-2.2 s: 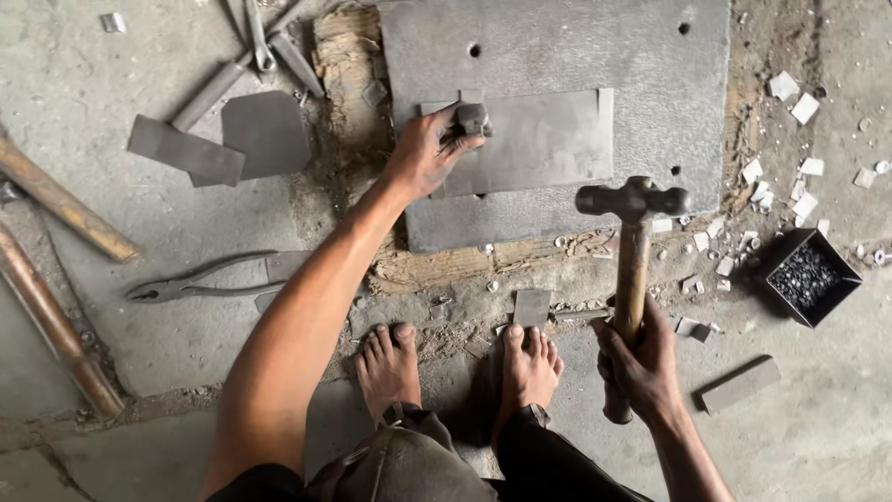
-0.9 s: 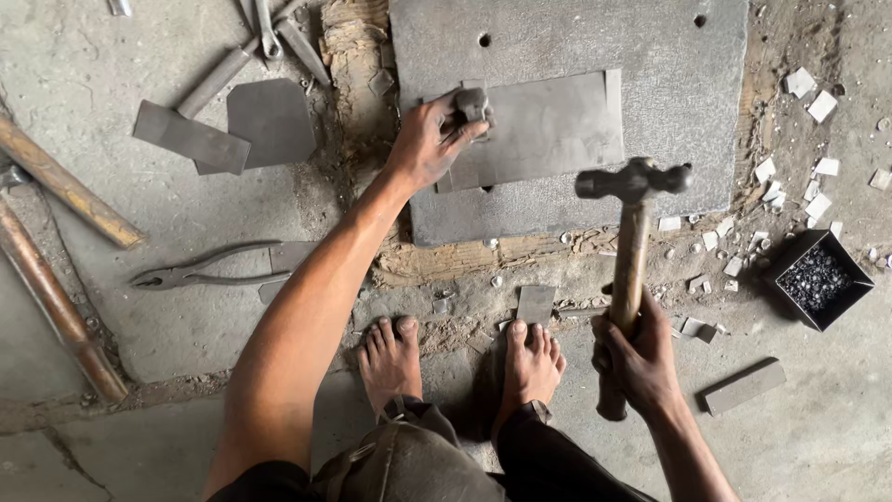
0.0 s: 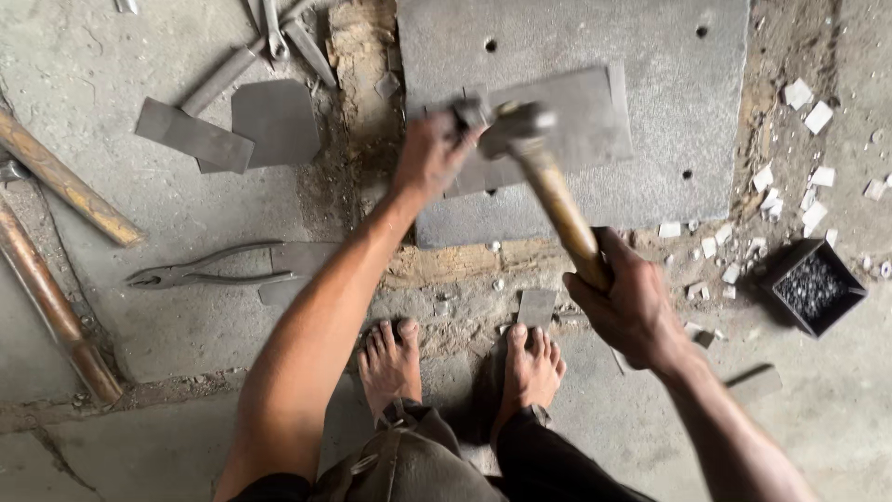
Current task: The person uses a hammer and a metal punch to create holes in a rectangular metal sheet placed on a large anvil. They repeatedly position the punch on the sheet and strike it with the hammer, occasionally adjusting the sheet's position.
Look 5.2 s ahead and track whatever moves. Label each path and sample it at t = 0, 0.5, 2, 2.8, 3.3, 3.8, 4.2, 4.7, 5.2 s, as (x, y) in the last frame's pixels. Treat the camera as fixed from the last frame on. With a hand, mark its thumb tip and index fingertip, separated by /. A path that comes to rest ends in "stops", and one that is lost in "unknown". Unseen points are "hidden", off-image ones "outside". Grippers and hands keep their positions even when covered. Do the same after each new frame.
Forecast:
ball-peen hammer with wooden handle: (557, 202) (804, 199) (647, 251) (638, 270) (626, 274) (626, 281) (625, 286) (750, 320) (589, 258)
short steel punch: (468, 117) (495, 126) (433, 149) (510, 150) (514, 154) (520, 165) (513, 138) (518, 154) (525, 167)
left hand: (486, 127)/(487, 119) (504, 141)/(497, 113) (473, 159)/(460, 143) (512, 167)/(517, 145) (512, 163)/(519, 143) (518, 172)/(530, 148) (516, 153)/(525, 127) (513, 165)/(519, 135) (518, 171)/(534, 149)
right hand: (572, 270)/(588, 258) (690, 292)/(712, 269) (606, 297)/(620, 288) (595, 313)/(610, 305) (589, 323)/(604, 321) (671, 347)/(709, 314) (590, 348)/(596, 330) (654, 366)/(666, 342) (583, 333)/(597, 305)

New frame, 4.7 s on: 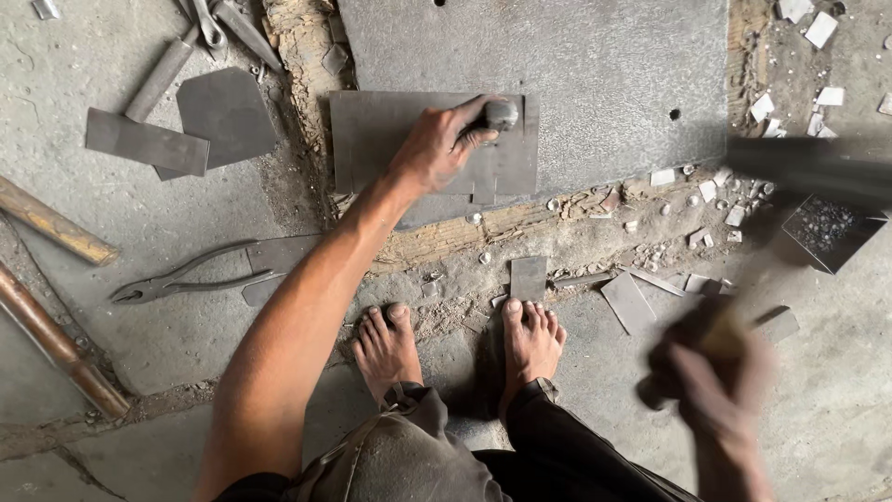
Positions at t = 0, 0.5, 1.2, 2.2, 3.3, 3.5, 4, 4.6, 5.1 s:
ball-peen hammer with wooden handle: (760, 265) (584, 220) (581, 177) (643, 266) (596, 218) (624, 238) (828, 347) (533, 296) (633, 281)
short steel punch: (496, 119) (504, 132) (411, 227) (475, 85) (473, 88) (463, 85) (483, 118) (463, 87) (478, 96)
large rectangular metal sheet: (433, 144) (433, 144) (480, 171) (489, 168) stops
left hand: (492, 132)/(495, 98) (497, 137)/(511, 110) (421, 235)/(407, 238) (483, 104)/(481, 83) (489, 106)/(484, 101) (479, 105)/(481, 89) (493, 125)/(498, 105) (476, 98)/(477, 80) (494, 119)/(483, 87)
right hand: (659, 327)/(670, 299) (585, 299)/(598, 269) (571, 239)/(586, 227) (598, 326)/(611, 314) (570, 293)/(577, 277) (586, 306)/(594, 293) (789, 328)/(801, 303) (538, 361)/(544, 341) (599, 349)/(606, 333)

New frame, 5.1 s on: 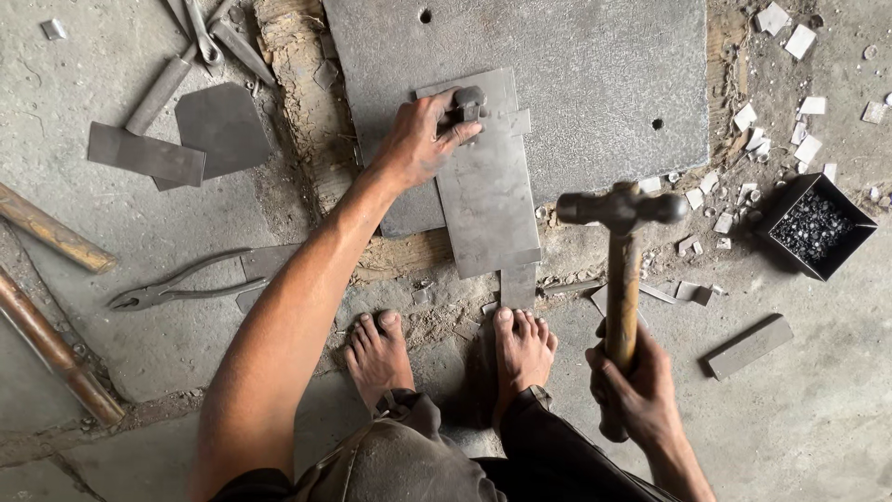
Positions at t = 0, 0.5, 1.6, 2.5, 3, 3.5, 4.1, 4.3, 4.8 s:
ball-peen hammer with wooden handle: (623, 286) (838, 406) (811, 359) (641, 224) (640, 232) (636, 229) (638, 242) (766, 245) (608, 213)
short steel punch: (468, 107) (489, 123) (465, 122) (449, 274) (366, 155) (482, 101) (497, 113) (513, 130) (503, 131)
left hand: (484, 129)/(474, 99) (488, 136)/(487, 116) (479, 136)/(476, 113) (468, 276)/(460, 280) (381, 179)/(391, 155) (499, 121)/(498, 95) (505, 131)/(498, 94) (506, 136)/(514, 124) (503, 139)/(512, 123)
right hand: (591, 354)/(599, 339) (776, 390)/(818, 357) (729, 341)/(752, 310) (630, 269)/(664, 242) (515, 261)/(529, 216) (606, 262)/(648, 234) (619, 284)/(612, 267) (692, 304)/(697, 274) (595, 275)/(602, 252)

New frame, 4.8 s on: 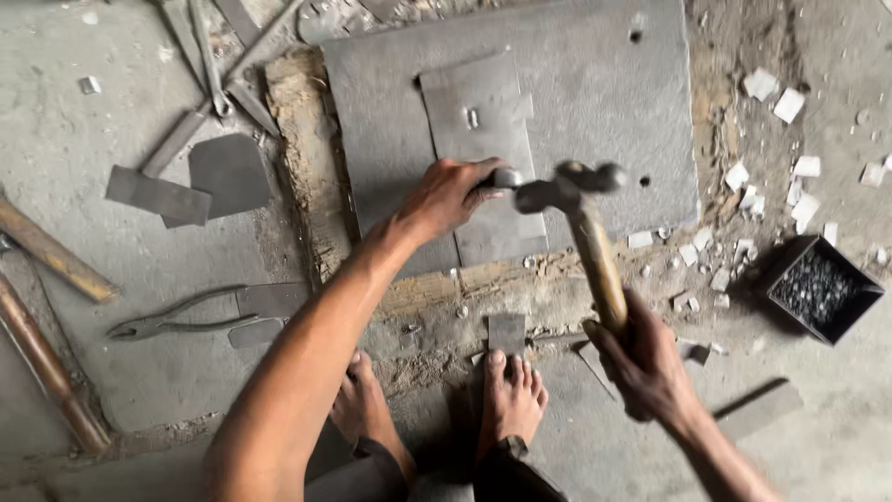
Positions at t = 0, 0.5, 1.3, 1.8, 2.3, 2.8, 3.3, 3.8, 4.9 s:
ball-peen hammer with wooden handle: (599, 265) (655, 299) (607, 254) (555, 322) (628, 319) (788, 340) (509, 331) (617, 330) (577, 255)
short steel punch: (499, 180) (479, 151) (451, 174) (470, 130) (468, 151) (492, 168) (462, 124) (466, 147) (453, 162)
large rectangular metal sheet: (484, 159) (484, 159) (484, 159) (494, 161) (499, 158) (499, 158) (493, 178) (489, 190) (489, 190)
left hand: (498, 187)/(508, 172) (493, 170)/(481, 142) (464, 171)/(464, 158) (479, 145)/(474, 128) (482, 164)/(472, 153) (494, 177)/(487, 154) (482, 131)/(475, 115) (477, 168)/(472, 148) (465, 170)/(463, 158)
right hand: (587, 327)/(596, 303) (625, 352)/(627, 340) (596, 314)/(597, 302) (542, 372)/(541, 361) (601, 377)/(602, 364) (680, 323)/(682, 317) (503, 377)/(501, 358) (593, 387)/(592, 376) (584, 307)/(591, 304)

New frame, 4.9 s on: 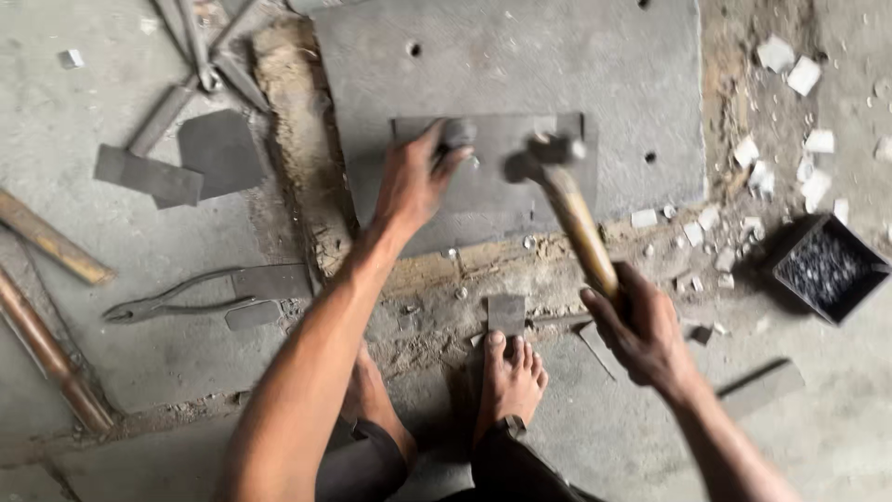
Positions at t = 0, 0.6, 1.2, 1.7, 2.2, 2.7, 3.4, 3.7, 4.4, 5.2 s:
ball-peen hammer with wooden handle: (581, 234) (599, 297) (833, 396) (600, 229) (604, 272) (567, 325) (803, 349) (743, 282) (530, 322) (823, 390)
short steel punch: (454, 139) (456, 120) (479, 132) (409, 130) (411, 140) (456, 108) (476, 118) (489, 136) (457, 106) (474, 115)
large rectangular metal sheet: (493, 169) (493, 169) (493, 169) (493, 169) (487, 166) (466, 171) stops
left hand: (467, 147)/(464, 135) (473, 134)/(466, 115) (483, 148)/(475, 123) (428, 131)/(430, 124) (421, 140)/(410, 117) (475, 124)/(469, 106) (483, 139)/(473, 109) (486, 146)/(484, 120) (478, 122)/(467, 104) (489, 136)/(478, 114)
right hand: (587, 288)/(595, 285) (586, 354)/(582, 337) (851, 402)/(849, 365) (597, 290)/(601, 291) (594, 329)/(596, 327) (561, 379)/(562, 369) (711, 361)/(712, 338) (655, 285)/(669, 268) (530, 370)/(532, 371) (792, 358)/(797, 337)

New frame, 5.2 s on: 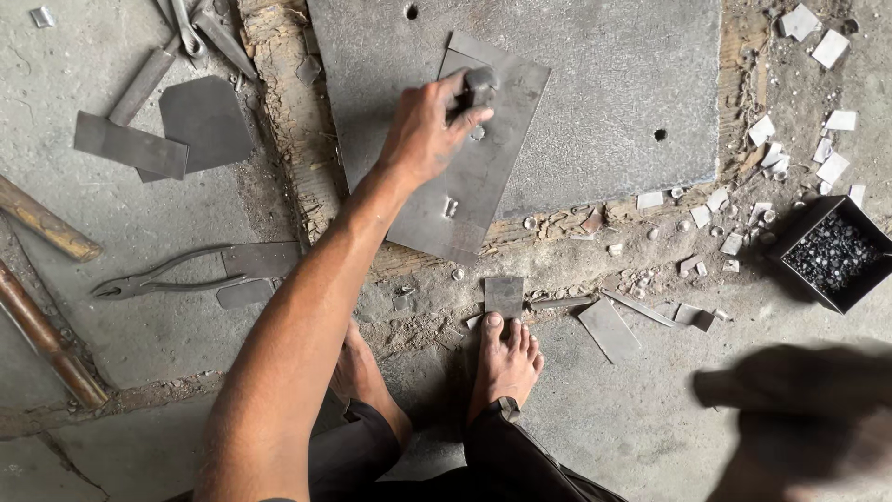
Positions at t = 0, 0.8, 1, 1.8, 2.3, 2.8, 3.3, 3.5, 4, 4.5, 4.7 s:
ball-peen hammer with wooden handle: (829, 383) (503, 311) (494, 314) (769, 288) (578, 242) (808, 286) (553, 190) (584, 252) (612, 252) stops
short steel punch: (477, 89) (443, 65) (461, 81) (496, 114) (436, 67) (465, 88) (457, 98) (413, 126) (461, 292) stops
large rectangular metal sheet: (470, 148) (460, 144) (445, 141) (445, 126) (445, 126) (445, 126) (445, 126) (445, 126) (445, 126) (428, 138) (376, 123)
left hand: (493, 112)/(481, 89) (461, 79)/(455, 67) (478, 94)/(472, 83) (493, 127)/(488, 101) (457, 83)/(452, 67) (479, 106)/(468, 80) (476, 102)/(473, 88) (435, 135)/(428, 139) (462, 202)/(478, 103) (456, 198)/(455, 95) (443, 188)/(393, 67)
right hand: (799, 351)/(805, 328) (508, 353)/(511, 331) (501, 359)/(504, 341) (682, 278)/(682, 278) (574, 295)/(572, 290) (727, 331)/(712, 314) (579, 258)/(594, 252) (581, 304)/(572, 302) (598, 292)/(611, 289) (609, 285)/(625, 264) (627, 206)/(638, 183)

